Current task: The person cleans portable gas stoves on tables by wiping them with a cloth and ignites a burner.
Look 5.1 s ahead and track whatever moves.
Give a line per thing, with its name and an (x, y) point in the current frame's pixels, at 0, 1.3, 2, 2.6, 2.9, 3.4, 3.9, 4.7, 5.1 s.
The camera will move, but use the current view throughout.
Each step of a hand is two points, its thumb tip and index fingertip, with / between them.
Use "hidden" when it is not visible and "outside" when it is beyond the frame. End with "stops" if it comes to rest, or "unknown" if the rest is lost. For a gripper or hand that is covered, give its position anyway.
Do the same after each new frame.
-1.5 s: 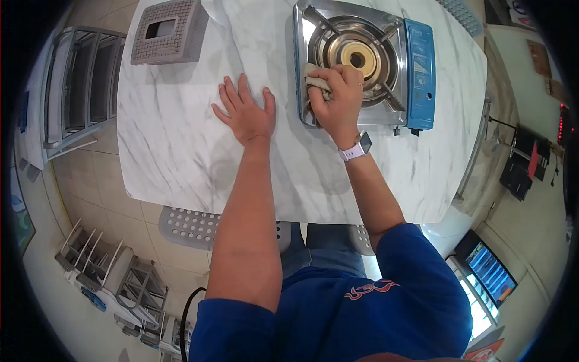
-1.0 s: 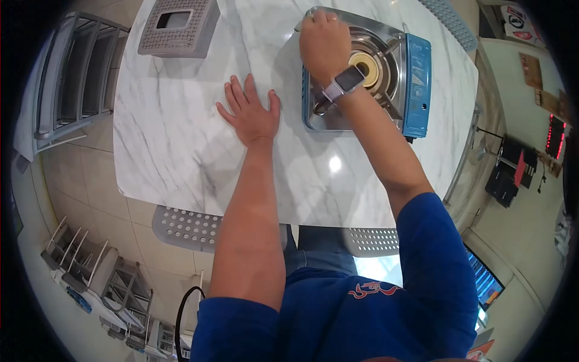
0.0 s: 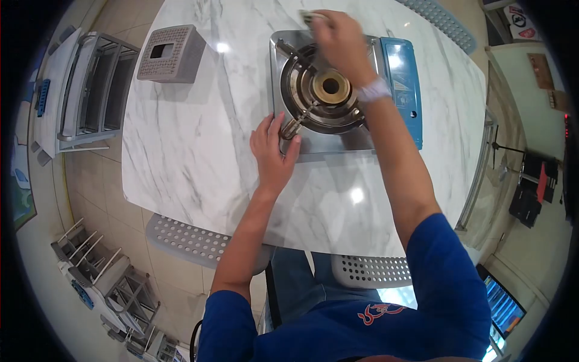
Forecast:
grey-green cleaning cloth: (312, 18) (280, 41) hidden hidden hidden (271, 138) (318, 110) (263, 111) (288, 95)
left hand: (300, 138)/(281, 114) (300, 147)/(281, 117) (296, 140)/(280, 112) (299, 90)/(286, 68) (299, 87)/(287, 66) (290, 93)/(278, 68) (265, 111)/(257, 89) (286, 125)/(276, 98) (285, 119)/(275, 95)
right hand: (314, 21)/(314, 16) (281, 35)/(285, 32) (383, 68)/(382, 73) (394, 71)/(395, 77) (387, 117)/(388, 117) (271, 143)/(273, 135) (309, 119)/(320, 109) (273, 105)/(275, 101) (285, 110)/(286, 104)

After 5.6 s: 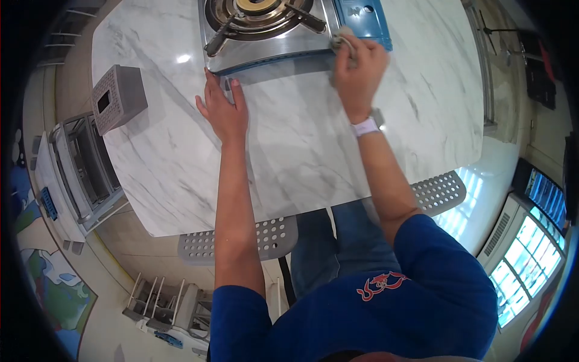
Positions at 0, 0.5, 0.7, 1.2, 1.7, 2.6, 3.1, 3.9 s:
grey-green cleaning cloth: (343, 43) (345, 62) (330, 57) (306, 74) (302, 81) (313, 68) (295, 72) (303, 73)
right hand: (340, 49)/(343, 38) (350, 62)/(366, 59) (326, 57)/(339, 53) (318, 67)/(326, 63) (312, 65)/(318, 67) (315, 60)/(320, 60) (305, 64)/(308, 65) (322, 63)/(317, 58)

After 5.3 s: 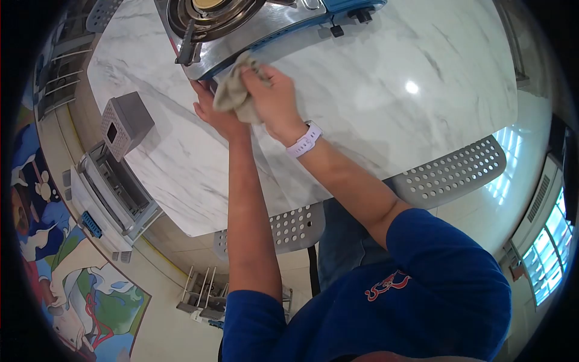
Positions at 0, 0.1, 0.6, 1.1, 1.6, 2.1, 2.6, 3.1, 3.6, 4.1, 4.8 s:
grey-green cleaning cloth: (238, 89) (242, 86) (290, 53) (294, 46) (295, 51) (279, 63) (295, 47) (261, 75) (227, 91) (219, 89) (349, 41)
left hand: (235, 83)/(193, 77) (234, 83)/(192, 78) (231, 82)/(190, 78) (231, 81)/(188, 78) (231, 81)/(190, 78) (230, 81)/(189, 77) (231, 82)/(190, 79) (231, 81)/(192, 80) (233, 80)/(196, 78) (238, 85)/(207, 77) (227, 83)/(190, 78)
right hand: (246, 67)/(242, 68) (249, 66)/(245, 67) (304, 37)/(299, 33) (311, 35)/(312, 27) (309, 38)/(304, 35) (290, 60)/(298, 42) (311, 38)/(309, 30) (270, 67)/(270, 57) (223, 85)/(225, 75) (223, 90)/(221, 75) (357, 20)/(370, 20)

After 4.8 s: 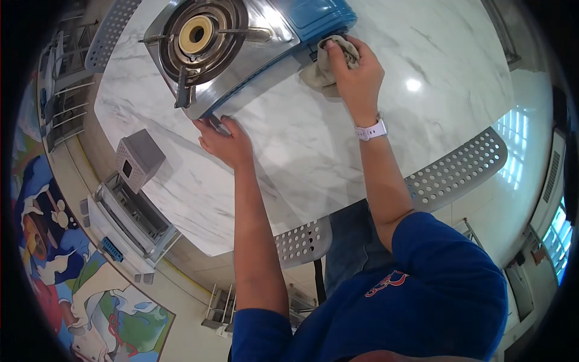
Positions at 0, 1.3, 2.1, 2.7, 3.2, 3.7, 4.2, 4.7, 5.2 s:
grey-green cleaning cloth: (327, 65) (315, 77) (315, 77) (315, 77) (315, 77) (315, 77) (315, 77) (315, 77) (317, 100)
left hand: (225, 119)/(191, 117) (225, 119)/(193, 116) (225, 119)/(193, 115) (214, 135)/(187, 137) (249, 181)/(224, 179) unknown
right hand: (330, 44)/(345, 39) (310, 45)/(315, 78) (347, 35)/(325, 46) (329, 45)/(347, 38) (331, 46)/(347, 38) (338, 38)/(349, 43) (351, 33)/(339, 41) (332, 39)/(347, 42) (334, 70)/(340, 68)

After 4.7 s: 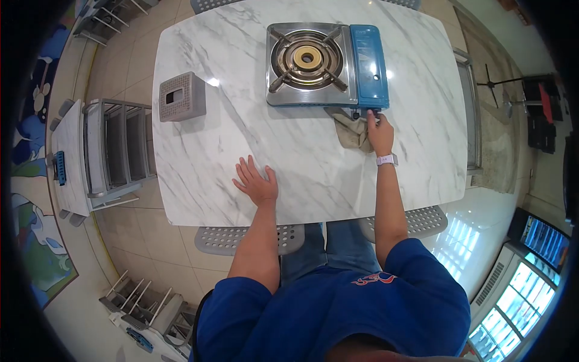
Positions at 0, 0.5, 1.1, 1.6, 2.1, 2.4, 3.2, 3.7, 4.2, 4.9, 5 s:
grey-green cleaning cloth: (351, 131) (344, 139) (348, 244) (309, 248) (199, 277) (173, 282) (124, 265) (102, 260) (79, 239) (56, 205) (53, 204)
left hand: (266, 168)/(249, 157) (265, 168)/(248, 157) (250, 250)/(237, 250) (272, 297)/(262, 301) (246, 322)/(247, 323) (262, 322)/(268, 322) outside outside (71, 275)/(71, 271) (61, 233)/(62, 230) (59, 225)/(60, 221)
right hand: (371, 111)/(374, 117) (364, 127)/(363, 129) (348, 244)/(346, 234) (305, 243)/(299, 238) (190, 281)/(187, 272) (172, 282)/(167, 277) (123, 265)/(122, 263) (103, 260)/(102, 256) (79, 239)/(79, 235) (57, 207)/(58, 203) (55, 206)/(56, 202)

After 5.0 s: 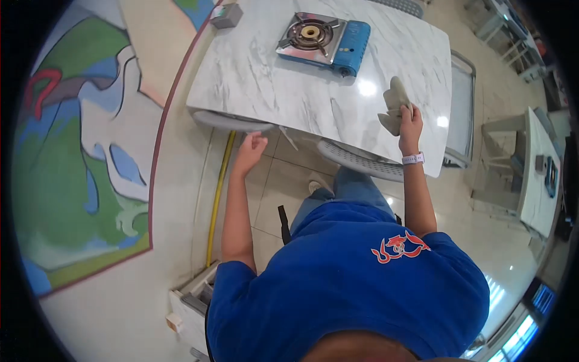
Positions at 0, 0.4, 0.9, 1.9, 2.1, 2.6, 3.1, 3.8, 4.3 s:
grey-green cleaning cloth: (396, 98) (375, 76) (356, 47) (348, 54) (346, 44) (345, 26) (357, 24) (339, 47) (343, 40)
left hand: (265, 142)/(259, 134) (277, 72)/(265, 66) (297, 71)/(278, 59) (300, 74)/(281, 65) (299, 72)/(282, 63) (299, 78)/(279, 68) stops
right hand: (403, 106)/(403, 102) (379, 75)/(379, 74) (348, 57)/(351, 50) (339, 55)/(343, 55) (342, 44)/(346, 44) (343, 27)/(346, 26) (353, 17)/(357, 21) (333, 45)/(337, 49) (337, 45)/(339, 41)

